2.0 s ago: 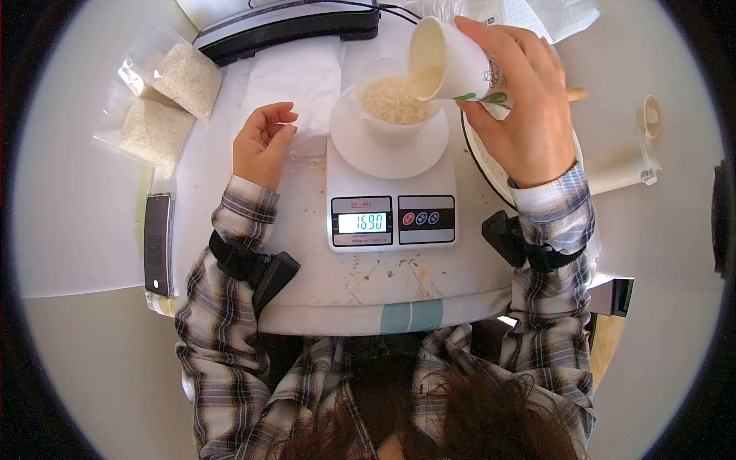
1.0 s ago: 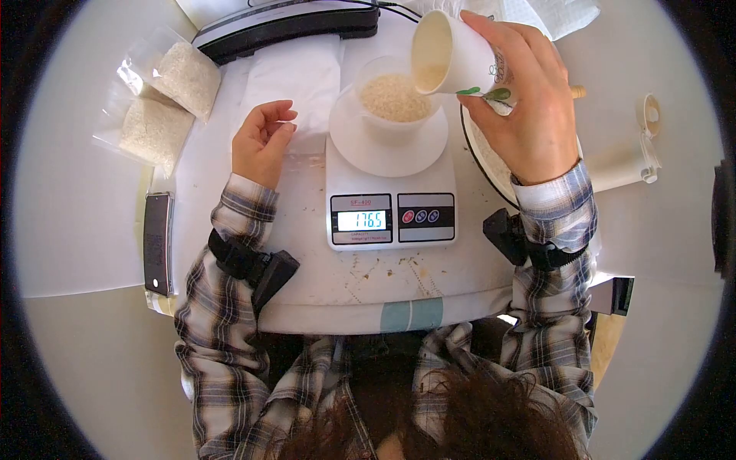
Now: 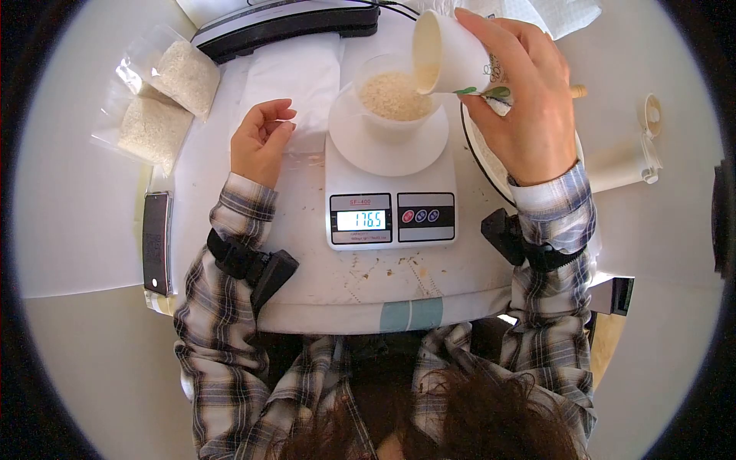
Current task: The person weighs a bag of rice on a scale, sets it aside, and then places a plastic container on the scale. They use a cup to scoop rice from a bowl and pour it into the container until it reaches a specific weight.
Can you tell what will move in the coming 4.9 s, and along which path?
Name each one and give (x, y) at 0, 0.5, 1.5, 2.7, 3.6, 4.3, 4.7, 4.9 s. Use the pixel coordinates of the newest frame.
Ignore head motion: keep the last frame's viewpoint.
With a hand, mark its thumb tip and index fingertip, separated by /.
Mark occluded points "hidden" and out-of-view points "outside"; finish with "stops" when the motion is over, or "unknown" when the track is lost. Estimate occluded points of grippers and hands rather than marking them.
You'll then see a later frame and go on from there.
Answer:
white paper cup with green leaf print: (454, 55) (448, 58) (445, 53) (427, 61) (512, 70) (527, 147) (512, 137) (519, 132)
right hand: (486, 91)/(479, 23) (478, 90)/(461, 25) (466, 87)/(449, 21) (471, 74)/(436, 20) (514, 107)/(538, 51) (539, 171)/(534, 122) (517, 165)/(521, 119) (521, 163)/(535, 119)

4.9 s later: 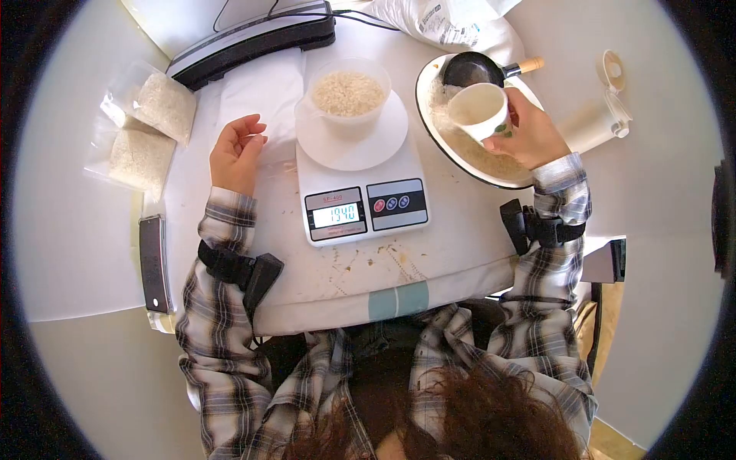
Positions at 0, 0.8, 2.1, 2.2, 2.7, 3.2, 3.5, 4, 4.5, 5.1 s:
white paper cup with green leaf print: (480, 112) (406, 61) (396, 47) (396, 48) (393, 50) (395, 47) (397, 48) (390, 48) (389, 45) (397, 44)
right hand: (486, 141)/(494, 97) (440, 85)/(418, 27) (428, 80)/(412, 14) (428, 79)/(412, 15) (427, 76)/(404, 17) (415, 82)/(410, 15) (419, 84)/(416, 14) (428, 73)/(399, 13) (426, 69)/(400, 11) (413, 78)/(415, 10)

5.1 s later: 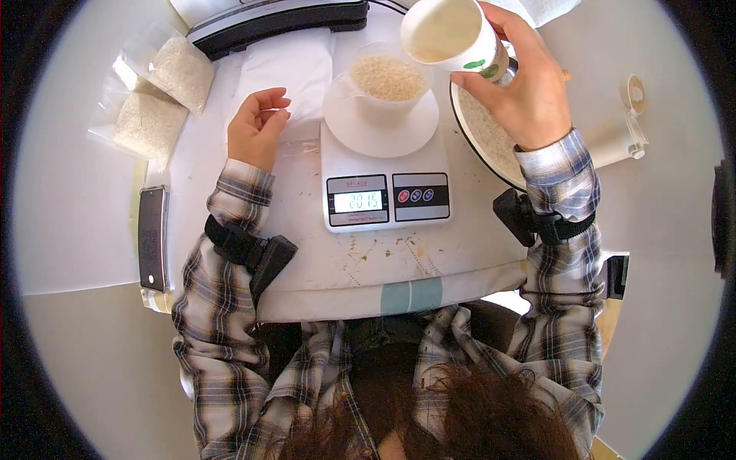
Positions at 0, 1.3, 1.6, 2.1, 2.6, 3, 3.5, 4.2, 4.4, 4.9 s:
white paper cup with green leaf print: (453, 37) (506, 102) (508, 103) (515, 119) hidden hidden hidden (515, 122) stops
left hand: (280, 112)/(282, 92) (279, 114)/(281, 93) (280, 114)/(282, 93) (278, 110)/(276, 88) (278, 110)/(276, 88) (279, 109)/(276, 89) (278, 110)/(275, 89) (273, 108)/(269, 86) (272, 107)/(269, 86) (257, 97)/(255, 85)
right hand: (462, 73)/(477, 8) (493, 123)/(518, 88) (498, 125)/(521, 90) (507, 141)/(532, 92) (418, 75)/(406, 50) (387, 88)/(376, 57) (392, 57)/(389, 53) (527, 106)/(526, 105) (531, 105)/(533, 106) (536, 105)/(537, 99)

